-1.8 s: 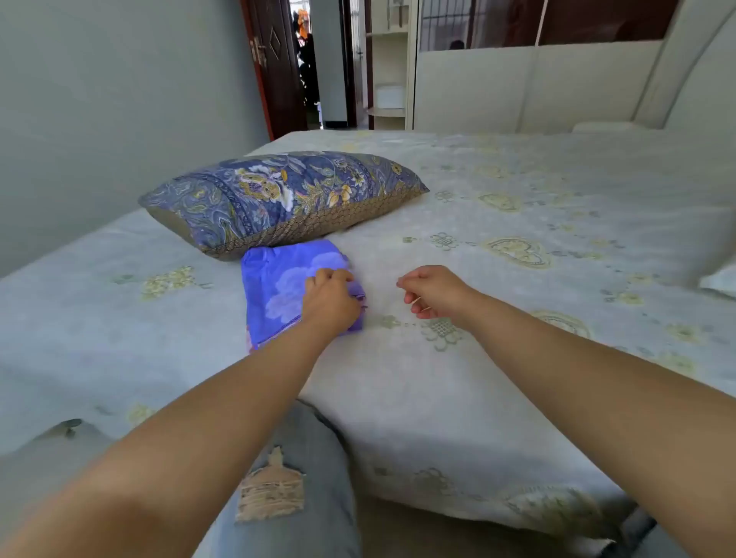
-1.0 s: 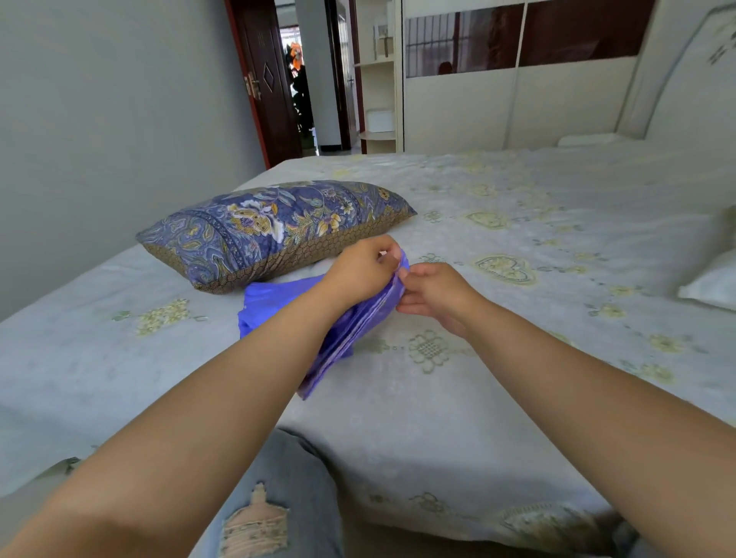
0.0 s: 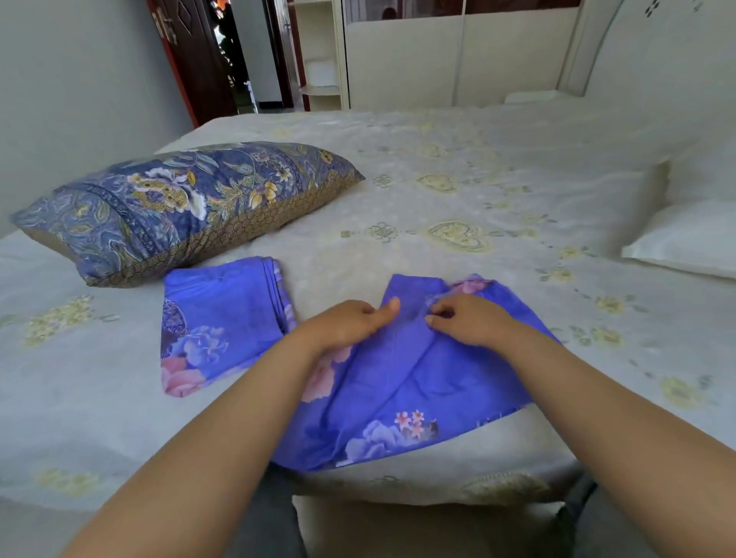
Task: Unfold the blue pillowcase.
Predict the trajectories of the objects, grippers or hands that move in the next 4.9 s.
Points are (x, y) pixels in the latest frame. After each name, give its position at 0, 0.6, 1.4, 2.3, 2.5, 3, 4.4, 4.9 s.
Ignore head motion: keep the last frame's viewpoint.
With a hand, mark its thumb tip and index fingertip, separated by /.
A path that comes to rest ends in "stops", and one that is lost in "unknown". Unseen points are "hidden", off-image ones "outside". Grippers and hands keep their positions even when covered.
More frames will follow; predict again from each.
blue floral pillowcase: (408, 374) (378, 327) (375, 303) (402, 298) (393, 283) (371, 249) (375, 325) (361, 275)
left hand: (401, 299)/(379, 330) (323, 239)/(334, 244) (315, 277)/(301, 235) (361, 347)/(353, 340) (284, 282)/(289, 269) (248, 177)/(230, 154) (359, 311)/(347, 295) (302, 200)/(315, 194)
right hand: (427, 315)/(437, 323) (443, 300)/(457, 304) (431, 291)/(446, 311) (455, 349)/(452, 331) (487, 265)/(482, 276) (522, 155)/(519, 132) (423, 366)/(417, 350) (499, 292)/(498, 304)

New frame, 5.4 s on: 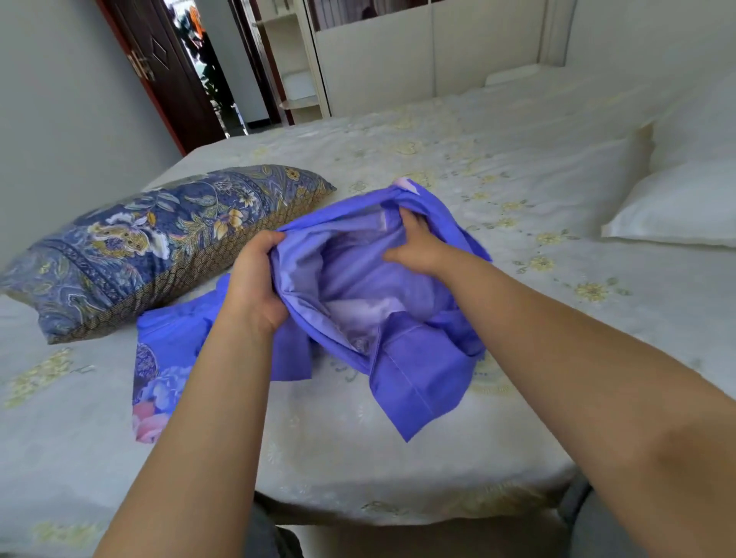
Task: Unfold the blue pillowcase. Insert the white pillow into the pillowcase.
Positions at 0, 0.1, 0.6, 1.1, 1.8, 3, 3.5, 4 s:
blue floral pillowcase: (362, 293) (371, 304) (326, 328) stops
white pillow: (684, 178) (684, 178) (684, 178) outside outside (697, 221) outside outside
left hand: (293, 236)/(313, 232) (316, 238)/(329, 239) (440, 238)/(448, 218) (563, 295)/(560, 287) (578, 243)/(563, 288) (559, 345)/(594, 302) (497, 257)/(508, 234) (464, 252)/(447, 199)
right hand: (385, 254)/(398, 206) (394, 266)/(391, 261) (585, 250)/(578, 253) outside/(726, 222) (608, 288)/(589, 319) (621, 310)/(593, 253) (565, 284)/(557, 227) (536, 296)/(540, 286)

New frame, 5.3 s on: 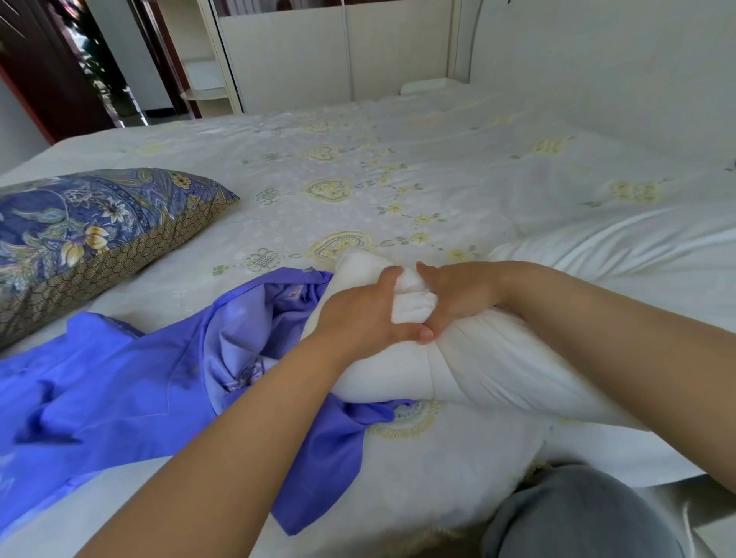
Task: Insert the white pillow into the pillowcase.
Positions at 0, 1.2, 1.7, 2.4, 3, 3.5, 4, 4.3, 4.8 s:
blue floral pillowcase: (224, 368) (224, 368) (237, 389) (127, 367) (174, 424) (187, 407) (215, 432) (227, 399) (218, 351)
white pillow: (552, 328) (544, 359) (499, 330) (501, 335) (494, 373) (509, 349) (514, 354) (505, 353) (503, 358)
left hand: (432, 328)/(403, 267) (311, 245)/(301, 224) (215, 314)/(225, 321) (270, 271)/(244, 305) (141, 262)/(145, 280) (259, 276)/(241, 258) (292, 257)/(302, 264) (297, 268)/(308, 261) (228, 256)/(221, 241)
right hand: (418, 341)/(408, 268) (383, 299)/(378, 247) (332, 315)/(351, 235) (299, 326)/(316, 276) (292, 409)/(227, 357) (287, 355)/(238, 300) (276, 362)/(253, 309) (289, 345)/(288, 316) (307, 361)/(315, 348)

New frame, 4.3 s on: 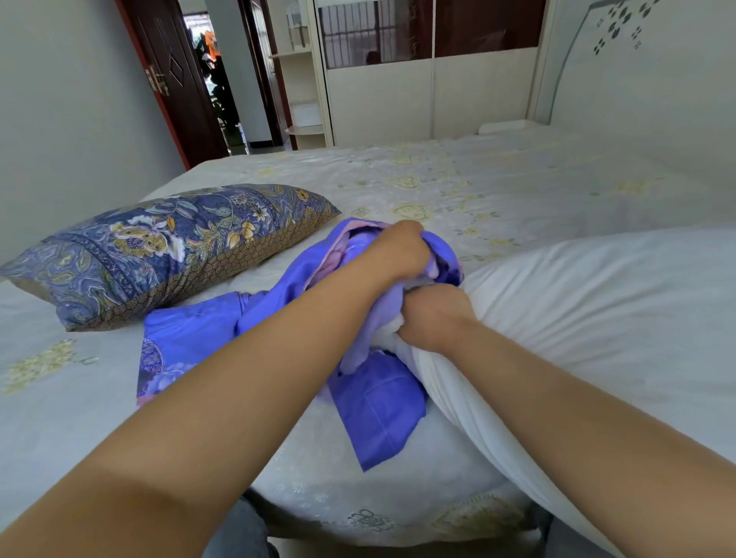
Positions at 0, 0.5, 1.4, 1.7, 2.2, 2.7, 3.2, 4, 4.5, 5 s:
blue floral pillowcase: (357, 339) (344, 310) (359, 319) (352, 316) (344, 309) (365, 338) (365, 339) (383, 339) (379, 318) (405, 319)
white pillow: (575, 334) (572, 336) (567, 338) (555, 330) (547, 319) (585, 325) (611, 329) (589, 330) (593, 334) (604, 339)
left hand: (415, 253)/(423, 249) (363, 243)/(354, 234) (387, 281)/(376, 280) (367, 253)/(360, 251) (307, 191)/(302, 170) (394, 232)/(400, 236) (402, 239)/(401, 234) (429, 232)/(420, 227) (387, 234)/(385, 223) (417, 269)/(395, 248)
right hand: (399, 311)/(398, 291) (408, 327)/(416, 317) (401, 313)/(434, 255) (396, 306)/(411, 280) (412, 315)/(397, 279) (407, 361)/(394, 309) (399, 360)/(392, 306) (407, 342)/(406, 303) (406, 316)/(426, 254) (427, 294)/(450, 252)

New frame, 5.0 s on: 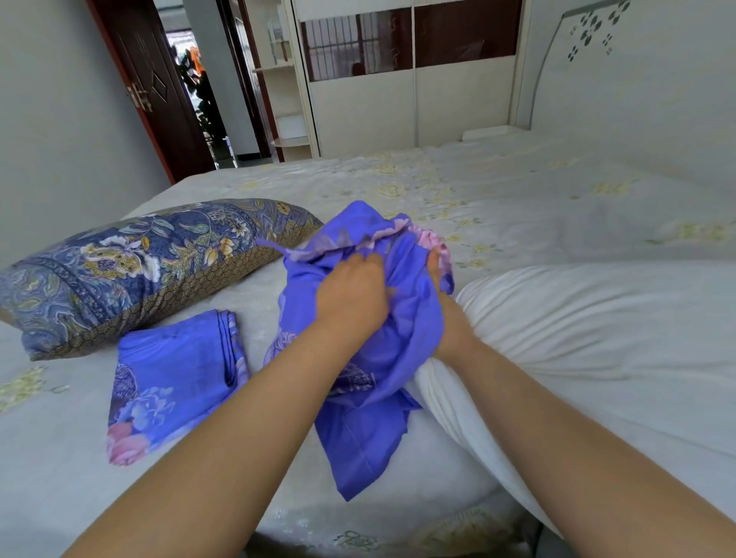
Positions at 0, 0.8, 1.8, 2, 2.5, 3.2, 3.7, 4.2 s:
blue floral pillowcase: (379, 334) (353, 288) (330, 310) (342, 319) (313, 346) (319, 350) (330, 357) (344, 349)
white pillow: (569, 351) (529, 334) (477, 309) (457, 286) (518, 328) stops
left hand: (391, 282)/(369, 261) (353, 300)/(347, 289) (325, 300)/(321, 294) (303, 301)/(298, 310) (277, 347)/(284, 354) (282, 349)/(280, 367) (256, 353)/(215, 346) (322, 332)/(322, 332)
right hand: (404, 307)/(426, 262) (389, 277)/(412, 242) (393, 223)/(417, 218) (380, 216)/(382, 199) (335, 332)/(354, 342) (387, 339)/(382, 356) (416, 347)/(440, 388) (404, 400)/(416, 390)

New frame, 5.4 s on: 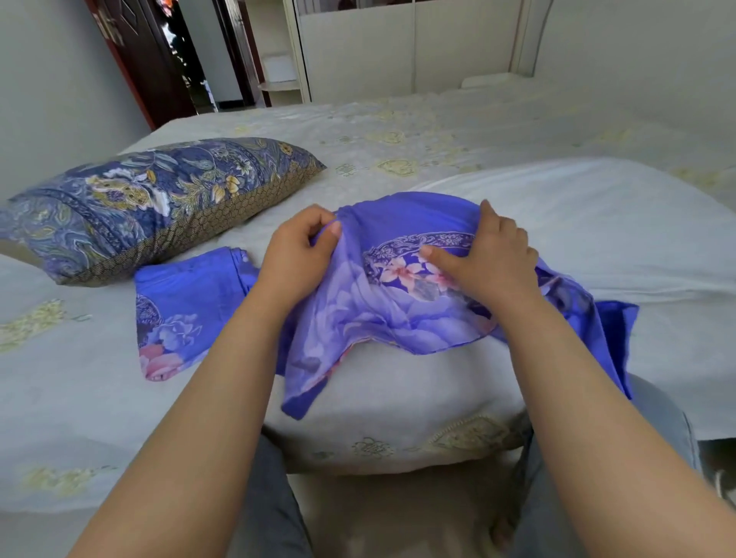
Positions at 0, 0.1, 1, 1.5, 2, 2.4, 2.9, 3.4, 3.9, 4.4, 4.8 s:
blue floral pillowcase: (408, 276) (410, 273) (425, 290) (444, 292) (425, 290) (416, 294) (408, 291) (409, 279) (396, 299) (390, 303) (407, 288)
left hand: (335, 225)/(337, 235) (352, 208)/(354, 216) (387, 267)/(383, 273) (432, 269)/(425, 266) (335, 307)/(332, 326) (307, 298)/(313, 312) (295, 316)/(310, 306) (318, 331)/(325, 320) (300, 314)/(299, 317) (289, 305)/(284, 320) (310, 317)/(306, 326)
right hand: (422, 247)/(485, 202) (426, 231)/(495, 190) (445, 271)/(447, 284) (460, 298)/(467, 316) (438, 290)/(454, 296) (380, 351)/(406, 363) (388, 316)/(415, 292) (352, 315)/(370, 304) (360, 256)/(384, 252) (358, 267)/(370, 257) (371, 332)/(418, 340)

